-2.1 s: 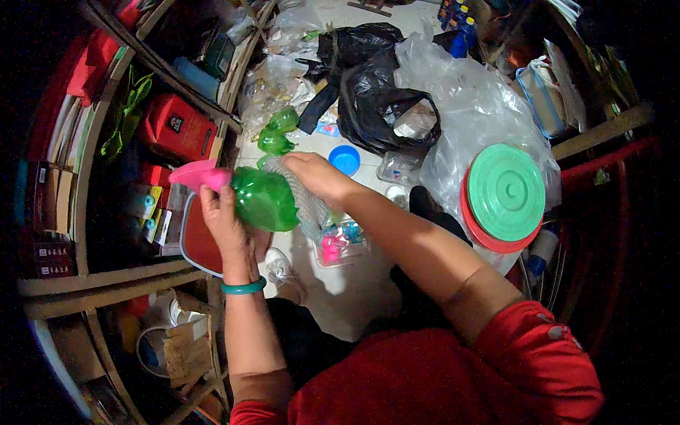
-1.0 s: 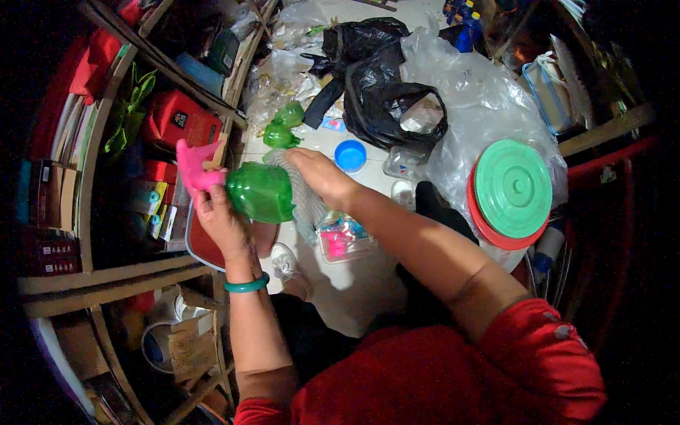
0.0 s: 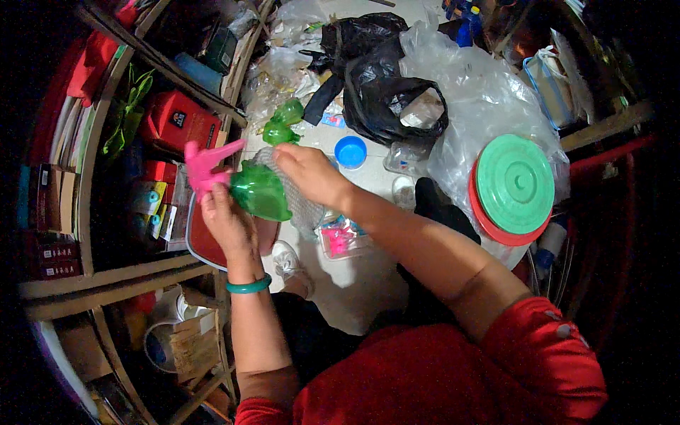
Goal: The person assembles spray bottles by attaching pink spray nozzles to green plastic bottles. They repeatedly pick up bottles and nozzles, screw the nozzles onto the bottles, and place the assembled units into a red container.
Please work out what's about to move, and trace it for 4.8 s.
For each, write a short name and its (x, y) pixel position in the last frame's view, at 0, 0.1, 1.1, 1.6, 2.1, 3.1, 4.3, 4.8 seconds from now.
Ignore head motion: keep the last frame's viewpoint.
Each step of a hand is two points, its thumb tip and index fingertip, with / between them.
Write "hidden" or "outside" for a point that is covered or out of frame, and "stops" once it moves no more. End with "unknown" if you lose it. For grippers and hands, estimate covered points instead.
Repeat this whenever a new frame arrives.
green spray bottle with pink nozzle: (250, 188) (238, 190) (251, 195) (265, 193) (255, 195) (267, 191) (249, 179) (270, 177)
grey knitted cloth: (294, 193) (300, 197) (288, 152) (283, 180) (271, 184) (278, 187) (290, 150) (317, 150)
left hand: (212, 184)/(218, 173) (191, 190)/(199, 177) (212, 181)/(221, 181) (241, 182)/(243, 172) (219, 182)/(231, 173) (243, 177)/(246, 165) (206, 182)/(212, 170) (227, 182)/(238, 169)
right hand: (276, 158)/(274, 159) (281, 156)/(280, 160) (295, 137)/(293, 137) (292, 151)/(290, 136) (279, 163)/(276, 160) (267, 184)/(265, 157) (291, 133)/(277, 140) (315, 118)/(299, 127)

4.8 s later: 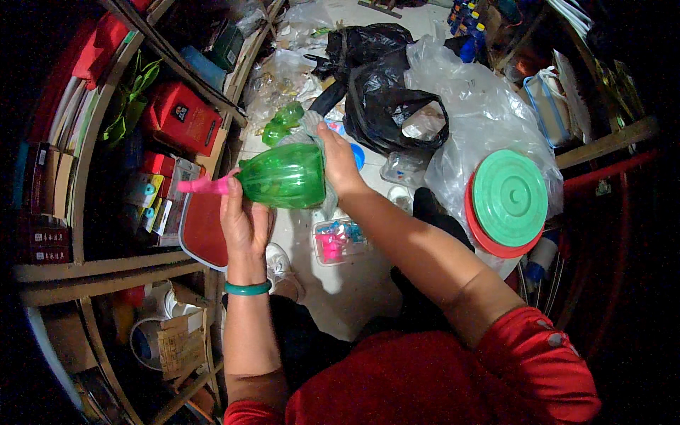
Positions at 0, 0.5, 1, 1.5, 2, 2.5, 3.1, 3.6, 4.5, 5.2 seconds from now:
green spray bottle with pink nozzle: (272, 177) (269, 197) (268, 196) (292, 228) (286, 231) (283, 227) (280, 218) (280, 215) (278, 208) (281, 228)
grey knitted cloth: (320, 154) (256, 164) (292, 153) (265, 156) (266, 149) (282, 147) (282, 141) (273, 158) (273, 168) (263, 174)
left hand: (230, 179)/(240, 167) (253, 181)/(246, 167) (253, 182)/(243, 167) (288, 191)/(279, 192) (284, 191)/(277, 188) (286, 192)/(274, 180) (286, 192)/(269, 176) (271, 183)/(264, 171) (250, 174)/(259, 171) (285, 189)/(277, 190)
right hand: (321, 123)/(303, 131) (272, 168)/(276, 163) (299, 128)/(282, 131) (282, 159)/(276, 140) (283, 160)/(271, 144) (297, 141)/(292, 129) (299, 137)/(296, 131) (285, 159)/(285, 154) (285, 178)/(288, 172) (281, 181)/(274, 169)

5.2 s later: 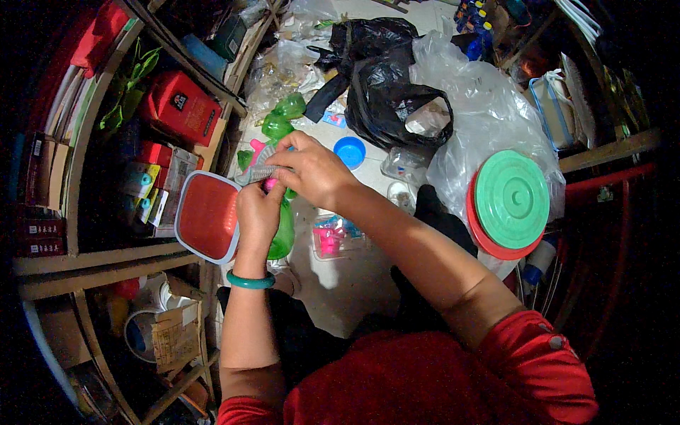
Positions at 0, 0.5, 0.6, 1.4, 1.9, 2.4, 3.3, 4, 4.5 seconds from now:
green spray bottle with pink nozzle: (279, 221) (280, 210) (274, 204) (264, 203) (234, 191) (244, 189) (259, 197) (228, 195) (257, 200)
grey knitted cloth: (261, 166) (264, 162) (270, 154) (259, 172) (271, 184) (256, 197) (258, 167) (262, 192) (259, 164)
left hand: (284, 181)/(276, 182) (269, 172)/(274, 168) (260, 169)/(266, 165) (234, 165)/(239, 161) (201, 170)/(208, 169) (220, 166)/(225, 167) (214, 165)/(222, 152) (181, 171)/(190, 160) (226, 164)/(226, 155)
right hand: (281, 173)/(273, 160) (284, 166)/(279, 154) (285, 160)/(282, 147) (275, 183)/(265, 171) (279, 187)/(275, 177) (279, 210)/(268, 203) (275, 178)/(265, 164) (286, 190)/(271, 180) (272, 177)/(265, 160)

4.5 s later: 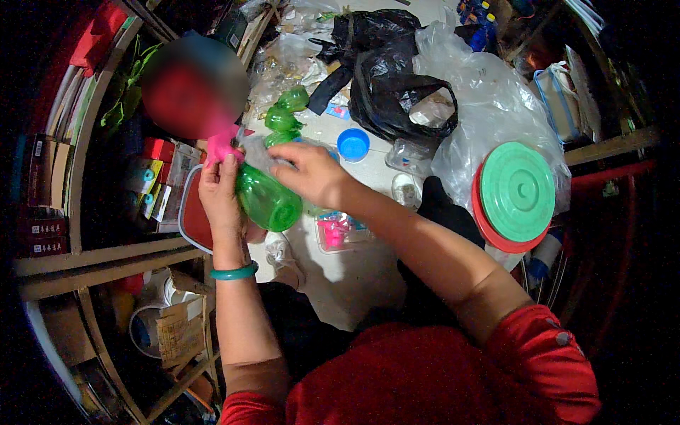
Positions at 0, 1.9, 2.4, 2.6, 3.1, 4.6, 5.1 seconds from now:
green spray bottle with pink nozzle: (260, 191) (244, 189) (265, 203) (255, 204) (241, 200) (205, 190) (206, 214)
grey knitted cloth: (262, 155) (279, 174) (266, 165) (282, 176) (286, 176) (293, 192) (302, 163)
left hand: (228, 156)/(229, 147) (193, 161)/(208, 145) (210, 161)/(223, 145) (195, 167)/(215, 152) (176, 172)/(201, 158) (147, 183)/(156, 173) (183, 203)/(179, 209)
right hand: (275, 169)/(269, 152) (293, 190)/(291, 180) (278, 179)/(273, 171) (286, 185)/(282, 179) (288, 187)/(288, 181) (279, 160)/(286, 149) (297, 150)/(294, 133)

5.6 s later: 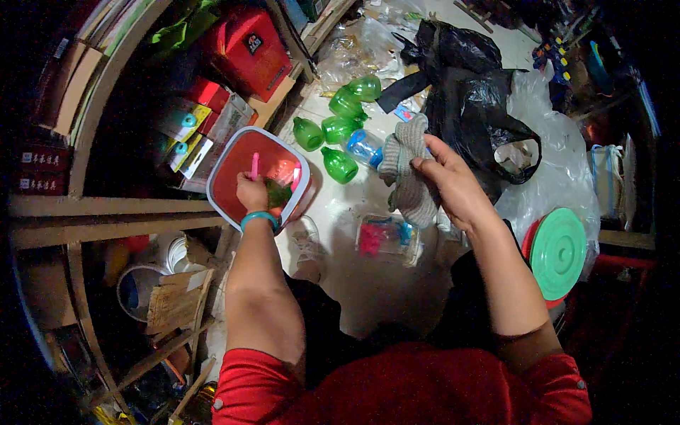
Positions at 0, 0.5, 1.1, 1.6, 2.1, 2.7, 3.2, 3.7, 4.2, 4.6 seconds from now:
green spray bottle with pink nozzle: (272, 191) (287, 181) (278, 185) (269, 189) stops
grey knitted cloth: (409, 170) (423, 163) (430, 141) (460, 130) (461, 134) (467, 133) (424, 134) (407, 161) (372, 134) (409, 144)
green plastic bottle without nozzle: (339, 165) (339, 165) (339, 165) (339, 165) (337, 164) (356, 177) (408, 172) (378, 151) (379, 166) (418, 191)
left hand: (259, 172)/(250, 174) (279, 170)/(273, 169) (299, 130)/(294, 128) (343, 216)/(340, 217) (339, 165)/(330, 174) (341, 176)/(343, 183) (368, 174)/(362, 151) (337, 156)/(343, 139) (364, 178)/(335, 134) (391, 216)/(368, 147)
right hand: (416, 161)/(408, 142) (429, 155)/(422, 136) (438, 129)/(434, 110) (469, 135)/(470, 114) (470, 154)/(471, 137) (468, 142)/(471, 119) (432, 148)/(407, 133) (414, 152)/(392, 134) (377, 161)/(388, 112) (401, 138)/(401, 113)

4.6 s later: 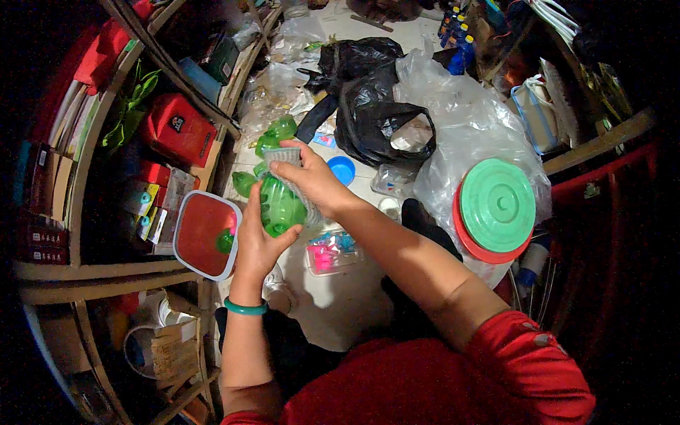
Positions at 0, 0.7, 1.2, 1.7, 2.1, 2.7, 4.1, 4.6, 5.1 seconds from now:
grey knitted cloth: (287, 168) (297, 146) (312, 148) (303, 142) (279, 137) (278, 155) (292, 188) (331, 162) (496, 191)
green plastic bottle without nozzle: (280, 201) (292, 193) (289, 182) (284, 178) (288, 184) (264, 178) (249, 177) (204, 183) (199, 198)
left hand: (293, 228)/(257, 182) (276, 214)/(290, 193) (288, 207)/(261, 179) (300, 213)/(252, 179) (265, 201)/(257, 186) (246, 193)/(264, 179) (268, 193)/(225, 179) (219, 191)/(202, 182) (198, 214)/(205, 187)
right hand: (274, 166)/(278, 146) (297, 142)/(285, 131) (305, 134)/(299, 124) (304, 135)/(301, 130) (281, 146)/(286, 130) (279, 165)/(280, 149) (285, 159)/(269, 166) (338, 136)/(329, 135) (512, 165)/(507, 160)

